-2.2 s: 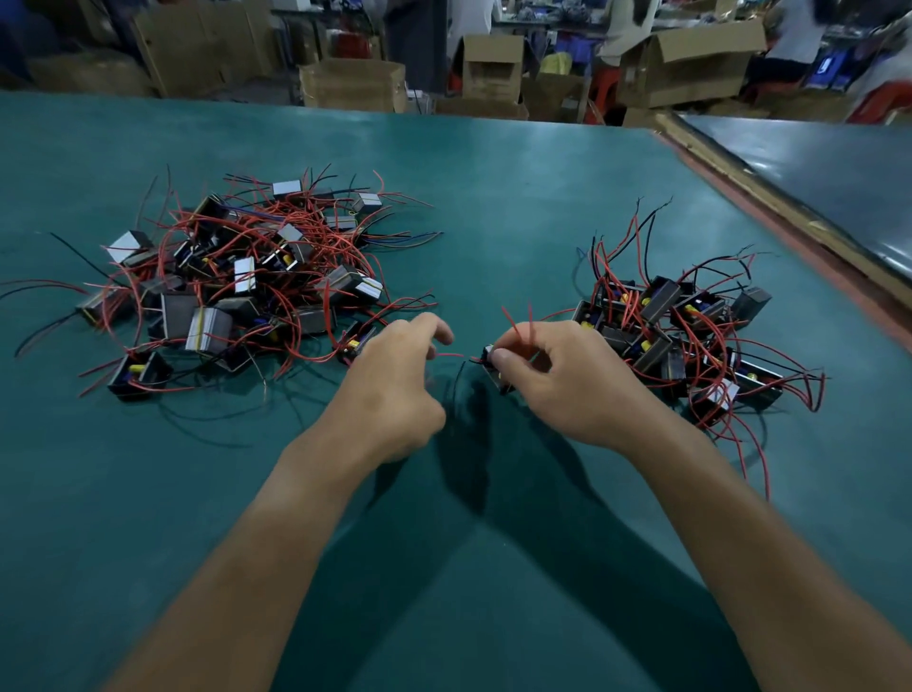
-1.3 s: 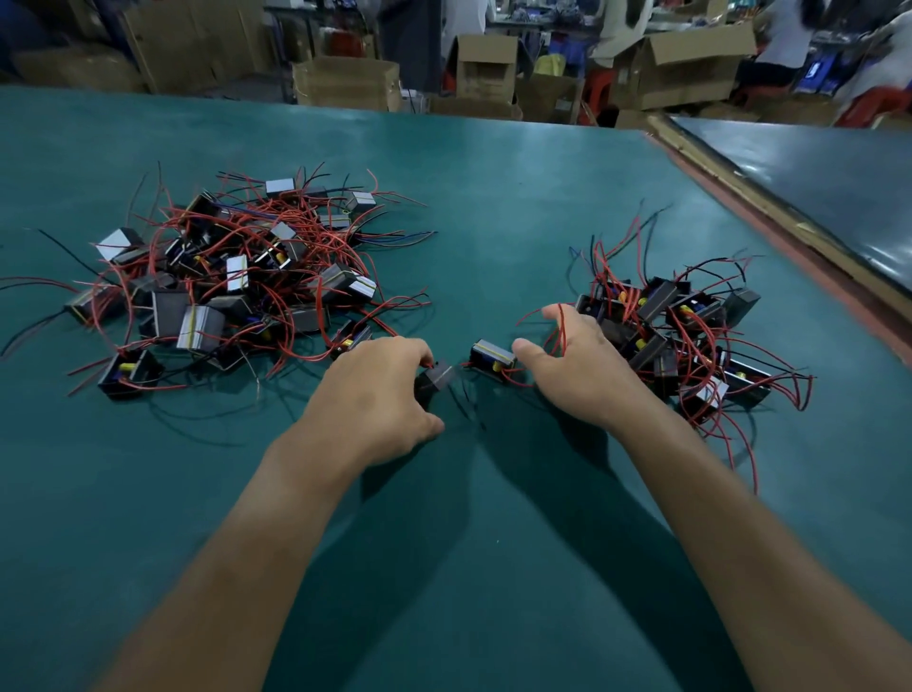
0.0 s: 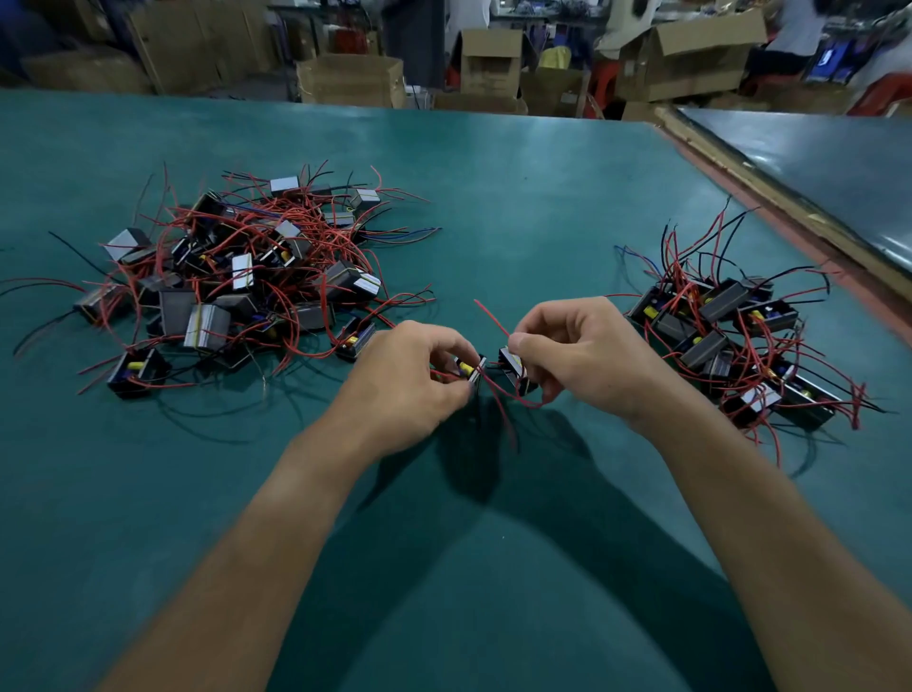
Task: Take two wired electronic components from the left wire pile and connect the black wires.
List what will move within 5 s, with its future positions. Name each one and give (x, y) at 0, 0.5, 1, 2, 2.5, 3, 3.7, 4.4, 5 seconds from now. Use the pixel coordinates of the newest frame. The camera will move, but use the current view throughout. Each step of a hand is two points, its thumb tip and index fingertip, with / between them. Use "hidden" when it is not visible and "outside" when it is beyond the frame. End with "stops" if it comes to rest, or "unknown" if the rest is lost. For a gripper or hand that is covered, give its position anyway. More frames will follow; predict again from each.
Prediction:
black wired electronic component: (467, 371) (467, 373) (489, 374) (460, 359) (445, 351) (437, 365) (448, 379) (459, 392) (460, 400)
black wired electronic component: (516, 370) (522, 367) (547, 383) (539, 383) (535, 373) (513, 393) (512, 436) (501, 436) (523, 435)
left hand: (469, 383)/(484, 366) (456, 372)/(459, 350) (487, 380)/(495, 381) (497, 367)/(506, 375) (439, 312)/(449, 320) (472, 364)/(467, 374) (501, 363)/(511, 351) (475, 355)/(478, 373) (508, 358)/(499, 353)
right hand: (510, 337)/(516, 358) (545, 314)/(542, 333) (539, 312)/(540, 335) (536, 302)/(538, 338) (506, 383)/(511, 353) (502, 353)/(511, 376) (490, 389)/(485, 404) (500, 376)/(490, 393) (522, 335)/(506, 346)

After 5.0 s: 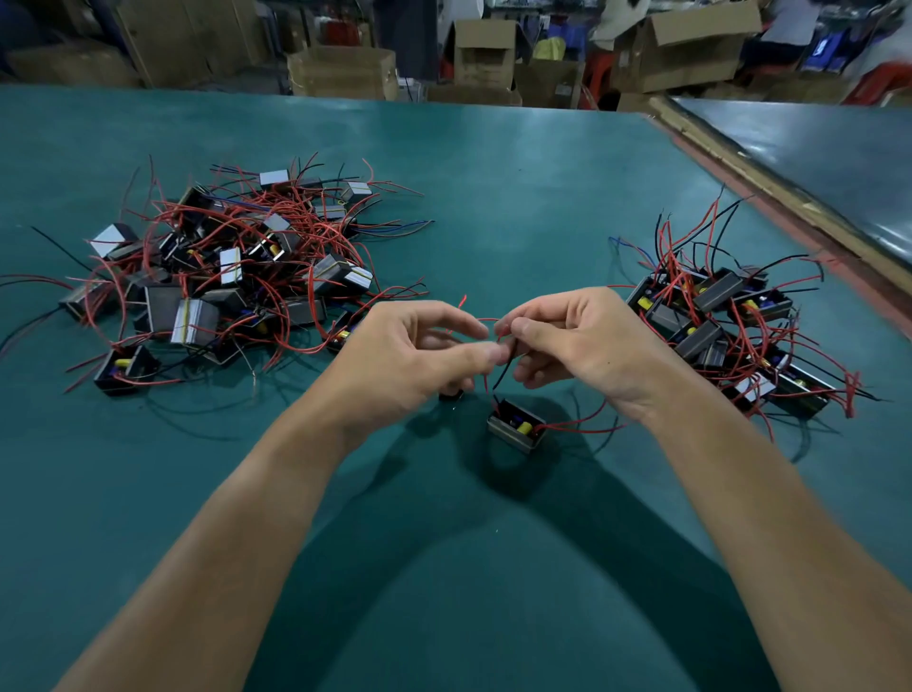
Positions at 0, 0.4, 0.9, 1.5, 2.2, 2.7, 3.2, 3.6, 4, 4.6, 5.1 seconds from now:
black wired electronic component: (450, 392) (458, 385) (438, 392) (431, 401) (448, 384) (448, 398) (445, 409) (442, 411) (439, 412) stops
black wired electronic component: (516, 427) (521, 432) (527, 442) (547, 449) stops
left hand: (499, 349)/(490, 344) (445, 372)/(473, 356) (451, 365)/(463, 364) (443, 369)/(447, 367) (471, 332)/(476, 338) (467, 346)/(480, 351) (481, 343)/(492, 345) (492, 360)/(503, 371) (495, 360)/(505, 361) (485, 354)/(491, 362) (492, 366)/(495, 374)
right hand: (514, 326)/(497, 337) (506, 326)/(489, 346) (493, 351)/(492, 384) (491, 351)/(478, 356) (491, 345)/(493, 351) (491, 347)/(492, 347) (491, 343)/(490, 347) (492, 341)/(492, 348) (495, 341)/(489, 348) (503, 349)/(490, 351) (485, 355)/(485, 347)

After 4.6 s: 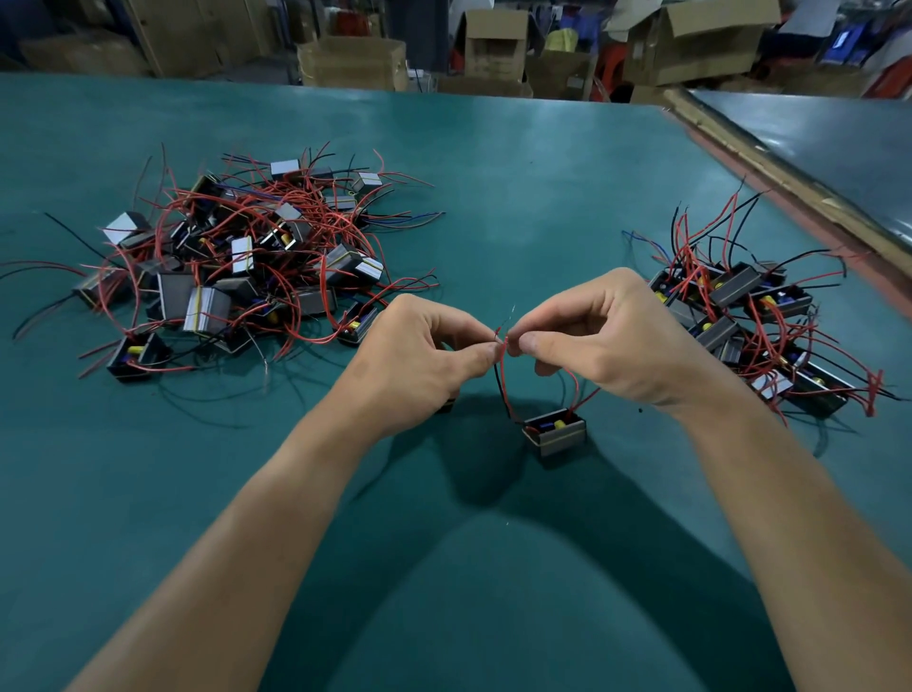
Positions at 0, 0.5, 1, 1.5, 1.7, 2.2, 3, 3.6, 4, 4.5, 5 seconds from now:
left hand: (497, 346)/(503, 353) (505, 357)/(508, 365) (492, 349)/(503, 352) (485, 339)/(491, 356) (483, 337)/(489, 352) (499, 353)/(497, 363) (483, 330)/(486, 346) (499, 340)/(499, 350) (495, 341)/(496, 356) (478, 341)/(490, 353) (480, 339)/(489, 350)
right hand: (517, 340)/(504, 342) (498, 346)/(498, 338) (504, 342)/(515, 360) (495, 341)/(497, 337) (491, 338)/(493, 338) (501, 356)/(511, 370) (491, 330)/(491, 331) (503, 346)/(513, 365) (498, 349)/(513, 356) (503, 354)/(488, 339) (486, 338)/(494, 342)

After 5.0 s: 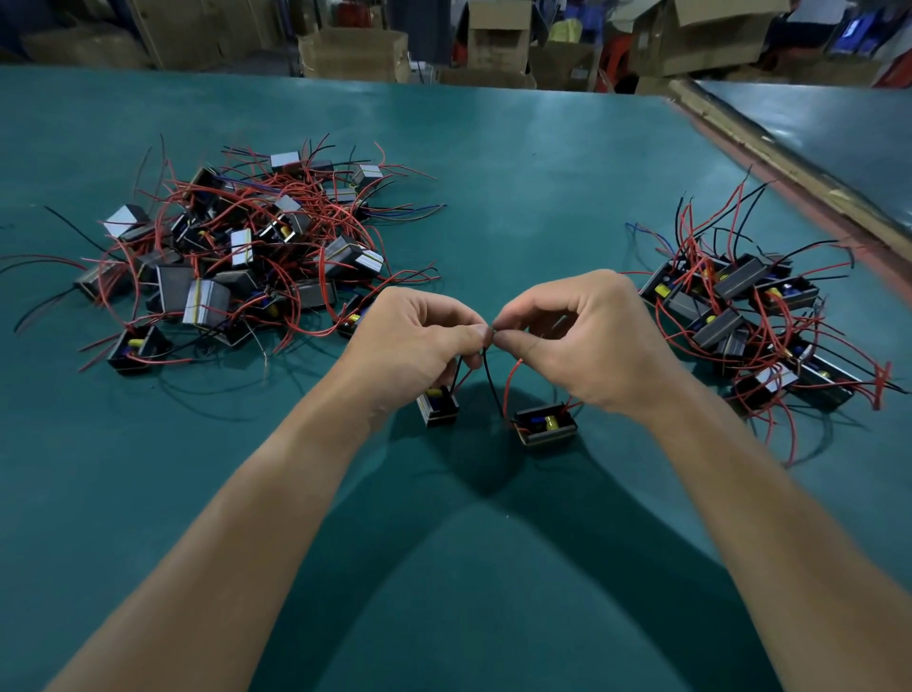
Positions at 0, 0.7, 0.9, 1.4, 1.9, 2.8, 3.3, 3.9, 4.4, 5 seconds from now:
left hand: (481, 332)/(489, 343) (505, 348)/(505, 350) (508, 347)/(514, 356) (492, 339)/(496, 351) (490, 342)/(497, 348) (496, 343)/(505, 353) (485, 335)/(489, 345) (486, 338)/(492, 343) (498, 340)/(493, 347) (501, 361)/(510, 366)
right hand: (487, 331)/(495, 335) (508, 348)/(522, 364) (513, 348)/(532, 356) (507, 337)/(504, 339) (499, 333)/(502, 339) (493, 323)/(502, 325) (488, 333)/(484, 313) (497, 331)/(486, 327) (504, 331)/(503, 348) (514, 356)/(534, 371)

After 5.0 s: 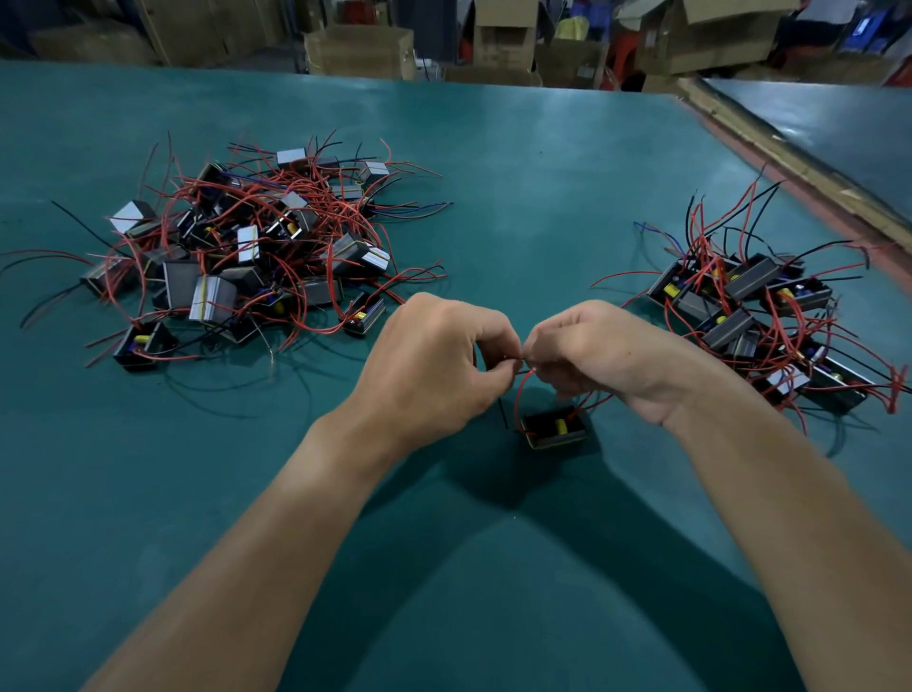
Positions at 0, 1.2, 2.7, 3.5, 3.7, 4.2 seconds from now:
black wired electronic component: (553, 428) (540, 414) (539, 415) (539, 415) (542, 418) (547, 425)
left hand: (509, 359)/(519, 365) (475, 299)/(483, 310) (478, 314)/(491, 318) (502, 321)/(508, 329) (505, 325)/(510, 329) (509, 334)/(515, 339)
right hand: (522, 354)/(543, 370) (487, 316)/(486, 324) (515, 312)/(518, 328) (514, 305)/(512, 301) (513, 312)/(520, 289) (519, 307)/(514, 304)

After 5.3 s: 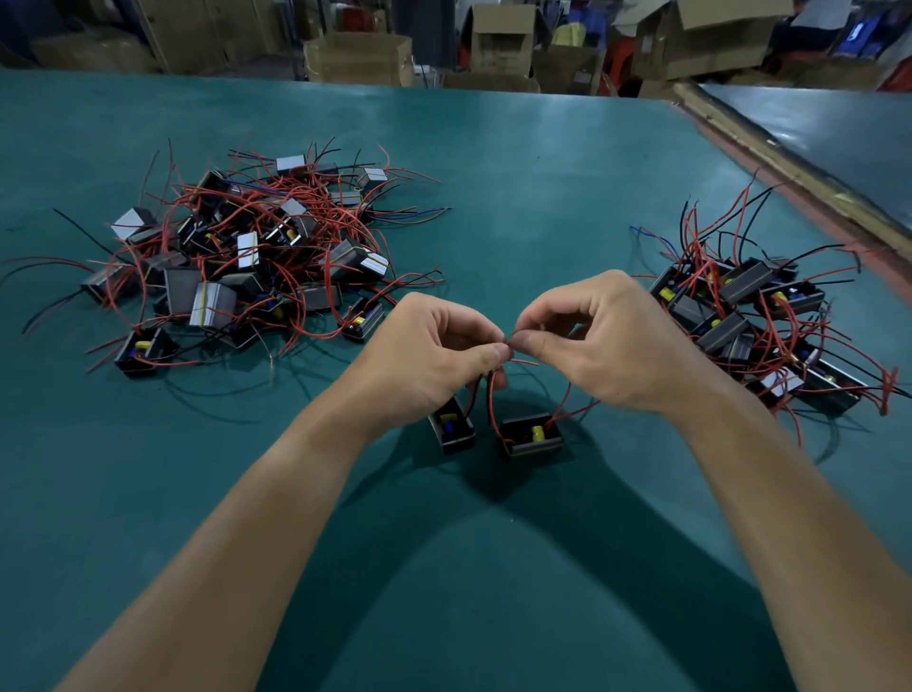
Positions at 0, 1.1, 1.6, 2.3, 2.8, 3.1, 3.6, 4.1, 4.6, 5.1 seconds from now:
left hand: (503, 351)/(510, 364) (510, 339)/(516, 350) (496, 331)/(503, 339) (515, 366)/(528, 365) (497, 341)/(504, 349) (499, 347)/(502, 357) (494, 342)/(501, 356) (497, 355)/(504, 366) (497, 335)/(503, 351) (499, 341)/(504, 357)
right hand: (512, 336)/(518, 351) (526, 333)/(534, 346) (517, 320)/(509, 316) (512, 343)/(539, 357) (511, 339)/(503, 335) (509, 331)/(528, 360) (508, 342)/(505, 346) (515, 344)/(521, 367) (516, 324)/(521, 341) (508, 335)/(509, 338)

